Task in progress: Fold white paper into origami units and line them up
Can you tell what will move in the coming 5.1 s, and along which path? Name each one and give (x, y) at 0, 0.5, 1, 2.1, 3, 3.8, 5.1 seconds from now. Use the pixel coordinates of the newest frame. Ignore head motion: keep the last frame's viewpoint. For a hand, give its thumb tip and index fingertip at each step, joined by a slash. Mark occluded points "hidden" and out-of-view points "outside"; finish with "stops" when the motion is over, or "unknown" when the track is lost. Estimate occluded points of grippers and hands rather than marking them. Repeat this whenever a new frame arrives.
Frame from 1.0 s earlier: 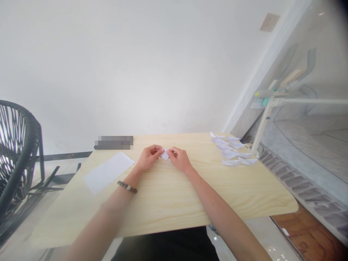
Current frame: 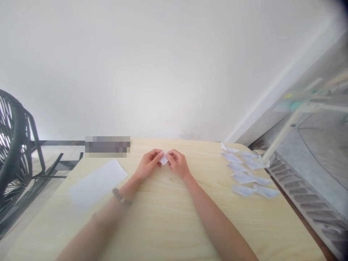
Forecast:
left hand: (163, 154)/(166, 156) (161, 153)/(166, 152) (162, 153)/(167, 151) (162, 157)/(165, 158) (163, 157)/(165, 157) (161, 157)/(164, 154) (155, 151)/(157, 150)
right hand: (167, 155)/(167, 160) (165, 153)/(164, 157) (165, 153)/(165, 158) (168, 153)/(166, 159) (167, 154)/(166, 158) (166, 156)/(164, 156) (173, 151)/(171, 151)

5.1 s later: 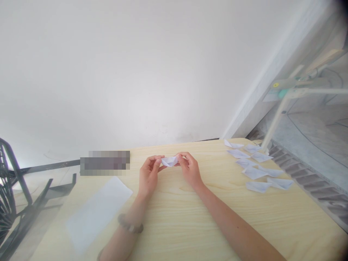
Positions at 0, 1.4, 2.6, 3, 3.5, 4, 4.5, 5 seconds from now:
left hand: (160, 161)/(162, 159) (167, 165)/(169, 165) (166, 165)/(164, 163) (167, 167)/(165, 165) (164, 163)/(162, 159) (167, 170)/(170, 168) (164, 165)/(165, 164) (165, 166)/(167, 164)
right hand: (180, 157)/(176, 158) (177, 161)/(173, 160) (173, 164)/(175, 159) (174, 163)/(176, 160) (175, 162)/(175, 156) (175, 160)/(174, 157) (173, 164)/(171, 162) (173, 164)/(172, 163)

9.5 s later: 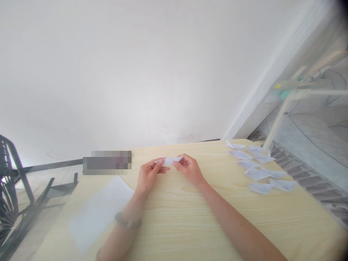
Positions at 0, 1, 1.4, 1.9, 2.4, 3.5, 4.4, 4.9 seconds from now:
left hand: (163, 161)/(166, 160) (167, 164)/(163, 156) (167, 165)/(164, 158) (167, 164)/(161, 153) (167, 166)/(164, 156) (166, 164)/(166, 161) (169, 167)/(169, 163) (169, 167)/(168, 163)
right hand: (175, 164)/(176, 162) (176, 163)/(177, 160) (175, 163)/(176, 160) (174, 164)/(175, 161) (177, 162)/(177, 162) (179, 159)/(177, 157) stops

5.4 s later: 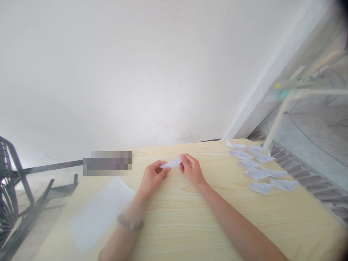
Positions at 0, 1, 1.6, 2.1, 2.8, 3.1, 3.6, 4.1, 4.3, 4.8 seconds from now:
right hand: (183, 156)/(179, 162) (176, 165)/(173, 163) (178, 164)/(172, 163) (178, 164)/(173, 162) (178, 162)/(176, 162) (178, 162)/(178, 163) (178, 162)/(176, 160) (179, 161)/(176, 163) (179, 162)/(176, 162) (178, 164)/(173, 164)

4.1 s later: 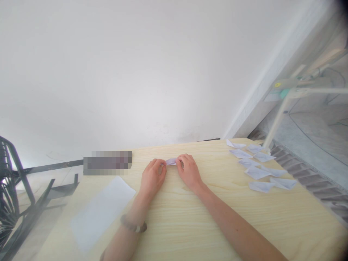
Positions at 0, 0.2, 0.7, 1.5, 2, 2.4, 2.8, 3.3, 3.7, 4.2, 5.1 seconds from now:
right hand: (179, 160)/(176, 163) (179, 162)/(176, 161) (178, 164)/(173, 163) (173, 169)/(171, 167) (173, 167)/(172, 168) (174, 168)/(172, 167) (174, 168)/(171, 167) (173, 168)/(171, 168) (173, 168)/(171, 168) (172, 168)/(171, 168) (173, 166)/(174, 164)

